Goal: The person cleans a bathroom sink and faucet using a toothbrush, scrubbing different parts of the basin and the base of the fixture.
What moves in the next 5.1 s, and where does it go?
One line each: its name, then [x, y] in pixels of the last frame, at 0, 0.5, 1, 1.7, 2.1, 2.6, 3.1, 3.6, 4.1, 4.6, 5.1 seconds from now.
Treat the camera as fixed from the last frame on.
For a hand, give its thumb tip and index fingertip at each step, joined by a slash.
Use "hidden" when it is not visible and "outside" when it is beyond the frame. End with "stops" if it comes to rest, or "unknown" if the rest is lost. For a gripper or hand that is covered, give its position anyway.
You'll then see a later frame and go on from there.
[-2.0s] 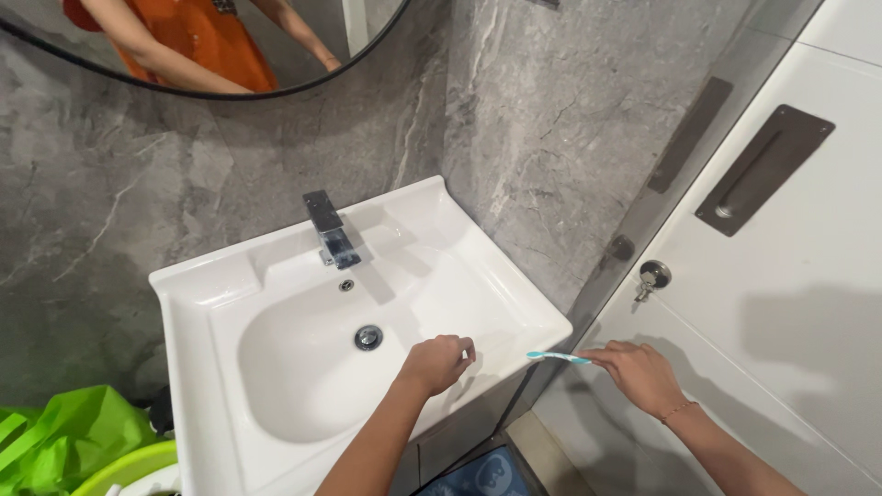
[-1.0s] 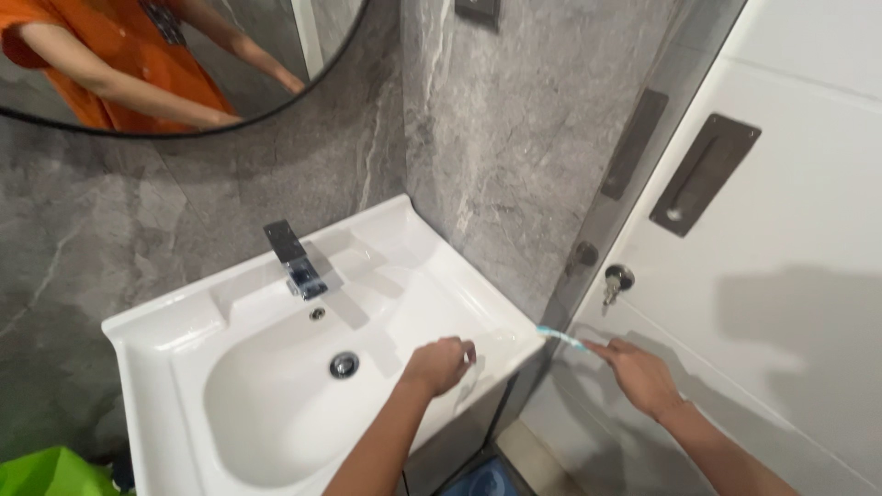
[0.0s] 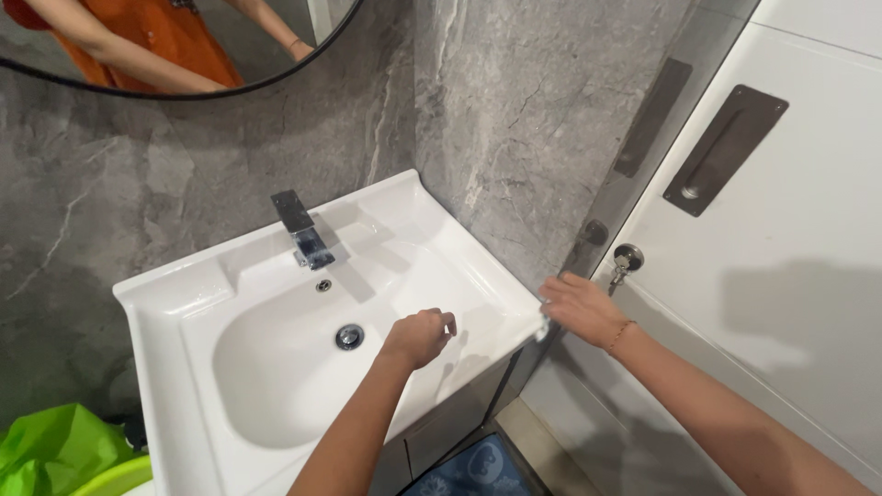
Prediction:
white and turquoise toothbrush: [547, 321] [546, 316] [513, 333] [482, 360] [449, 395] [418, 426] [382, 443] [377, 420] [324, 439] [275, 441] [256, 444]
left hand: [446, 335]/[450, 334] [440, 338]/[443, 335] [408, 360]/[411, 355] [352, 400]/[356, 394] [324, 423]/[330, 415] outside outside outside outside outside outside
right hand: [564, 311]/[558, 313] [558, 306]/[544, 305] [527, 319]/[514, 328] [490, 335]/[482, 353] [462, 364]/[451, 384] [421, 398]/[416, 418] [392, 410]/[386, 431] [401, 399]/[384, 412] [353, 412]/[323, 424] [309, 418]/[282, 429] [281, 430]/[251, 448]

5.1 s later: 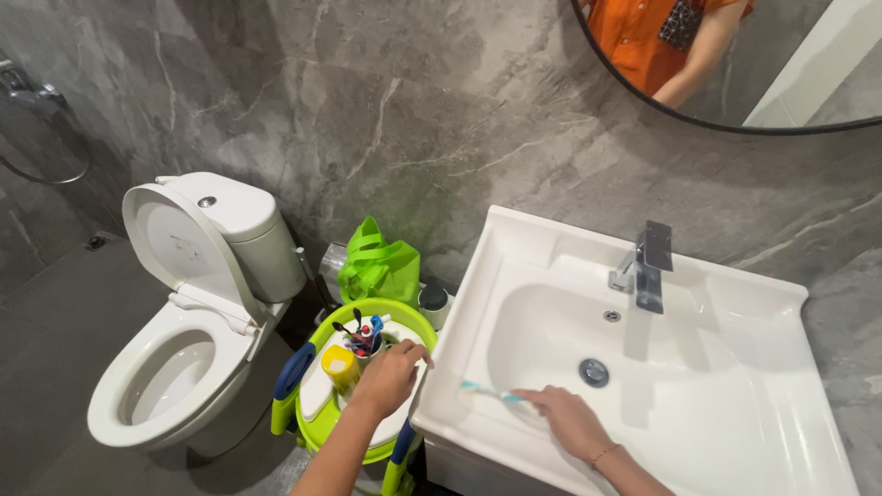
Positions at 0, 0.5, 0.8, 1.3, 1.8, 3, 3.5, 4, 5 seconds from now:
white and turquoise toothbrush: [510, 398] [536, 405] [550, 416] [571, 414] [615, 460] outside outside [605, 452] [551, 382]
left hand: [413, 372]/[427, 364] [447, 365]/[458, 359] [474, 367]/[484, 363] [484, 366]/[496, 363] [514, 405]/[523, 403] [533, 421]/[537, 408] [535, 417]/[544, 409] [527, 395]/[535, 391] [470, 343]/[480, 341]
right hand: [534, 409]/[505, 396] [561, 414]/[538, 400] [575, 425]/[554, 414] [577, 423]/[564, 412] [640, 467]/[633, 468] outside outside [631, 469]/[620, 454] [553, 396]/[548, 384]

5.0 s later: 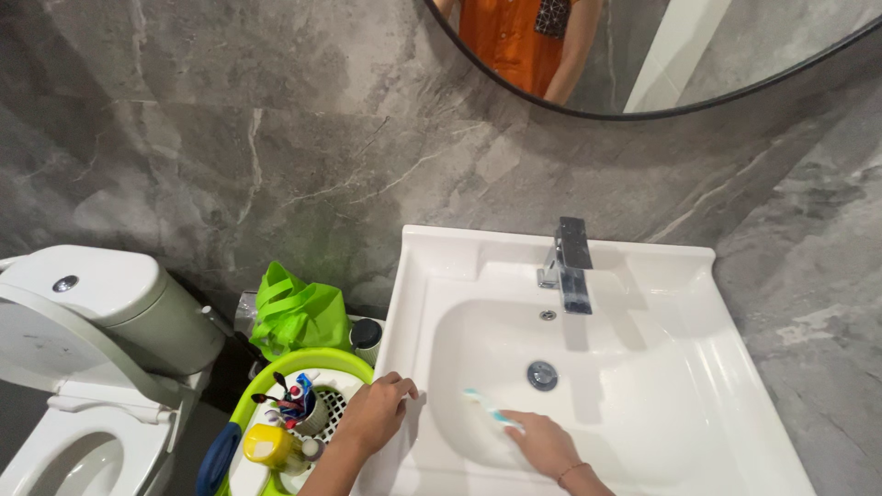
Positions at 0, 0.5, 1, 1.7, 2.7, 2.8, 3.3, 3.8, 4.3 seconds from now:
white and turquoise toothbrush: [498, 416] [483, 387] [484, 362] [486, 390] [649, 420] [668, 397] [667, 396] [705, 371] [636, 376]
left hand: [400, 404]/[410, 398] [413, 388]/[423, 383] [413, 378]/[422, 373] [427, 369]/[436, 365] [517, 394]/[526, 391] [525, 397]/[534, 393] [538, 385]/[546, 379] [558, 360]/[561, 359] [519, 378]/[526, 374]
right hand: [502, 432]/[496, 418] [494, 406]/[491, 391] [487, 375]/[487, 363] [504, 403]/[499, 388] [665, 427]/[648, 410] [679, 411]/[666, 405] [687, 400]/[670, 390] [730, 363]/[708, 356] [653, 384]/[634, 378]

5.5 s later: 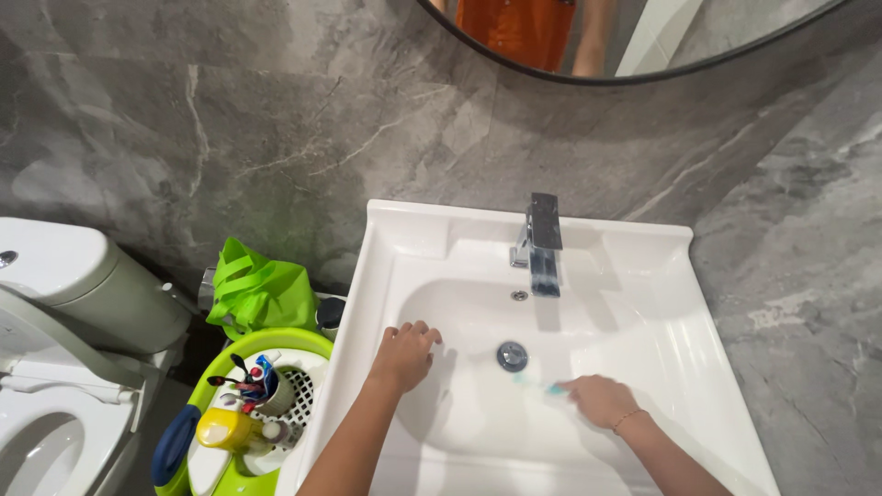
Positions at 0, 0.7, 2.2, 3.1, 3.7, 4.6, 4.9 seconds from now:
white and turquoise toothbrush: [555, 390] [563, 373] [575, 316] [579, 281] [591, 288] [634, 285] [640, 308]
left hand: [426, 357]/[435, 344] [441, 369]/[450, 360] [465, 360]/[474, 351] [465, 345]/[473, 337] [469, 340]/[477, 332] [478, 342]/[486, 333] [495, 347]/[503, 339]
right hand: [572, 406]/[555, 395] [582, 384]/[567, 372] [603, 312]/[587, 312] [602, 275]/[589, 278] [614, 278]/[605, 285] [657, 275]/[645, 279] [663, 306]/[650, 312]

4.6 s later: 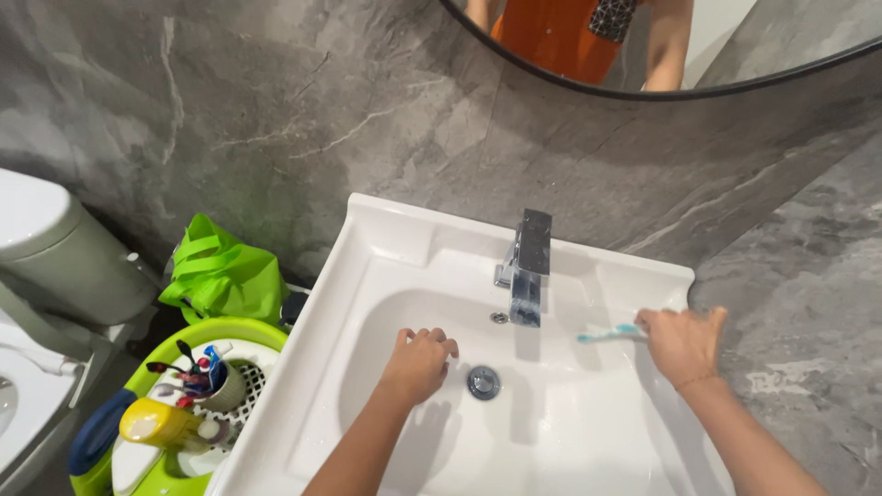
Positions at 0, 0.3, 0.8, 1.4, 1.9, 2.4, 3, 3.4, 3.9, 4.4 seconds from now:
white and turquoise toothbrush: [626, 329] [629, 356] [645, 410] [679, 436] [637, 477] [638, 453] [664, 481] [618, 457] [558, 442] [636, 311]
left hand: [440, 367]/[451, 359] [459, 377]/[469, 369] [483, 390]/[492, 384] [503, 423]/[513, 418] [472, 418]/[480, 410] [471, 411]/[480, 402] [478, 404]/[487, 397] [465, 403]/[473, 394] [424, 390]/[434, 385] [442, 300]/[451, 298]
right hand: [653, 322]/[639, 325] [655, 358]/[640, 362] [676, 403]/[661, 405] [712, 445]/[692, 447] [671, 461]/[657, 459] [667, 460]/[655, 469] [694, 463]/[683, 473] [647, 450]/[636, 454] [582, 454]/[572, 451] [647, 329]/[640, 326]

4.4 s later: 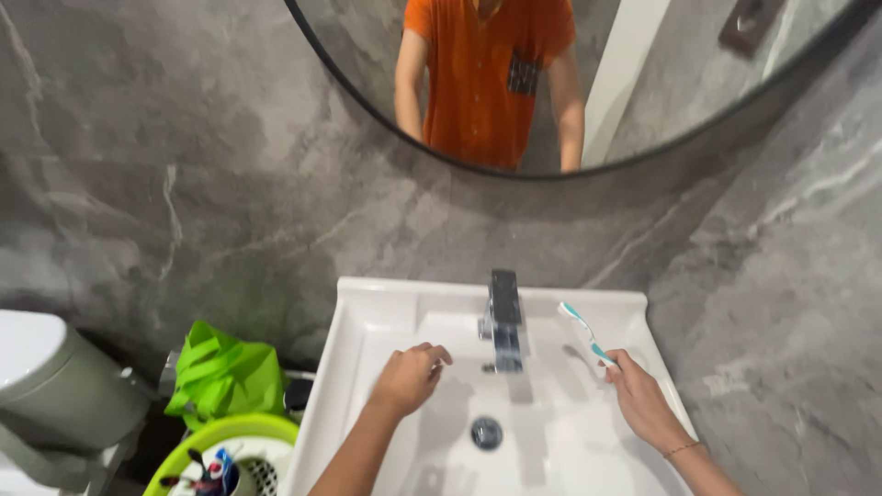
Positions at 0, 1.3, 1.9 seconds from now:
white and turquoise toothbrush: [598, 350] [543, 304] [525, 400]
left hand: [437, 369]/[445, 365] [460, 300]/[456, 305] [494, 357]/[497, 373]
right hand: [609, 364]/[604, 362] [562, 317]/[542, 299] [517, 381]/[520, 388]

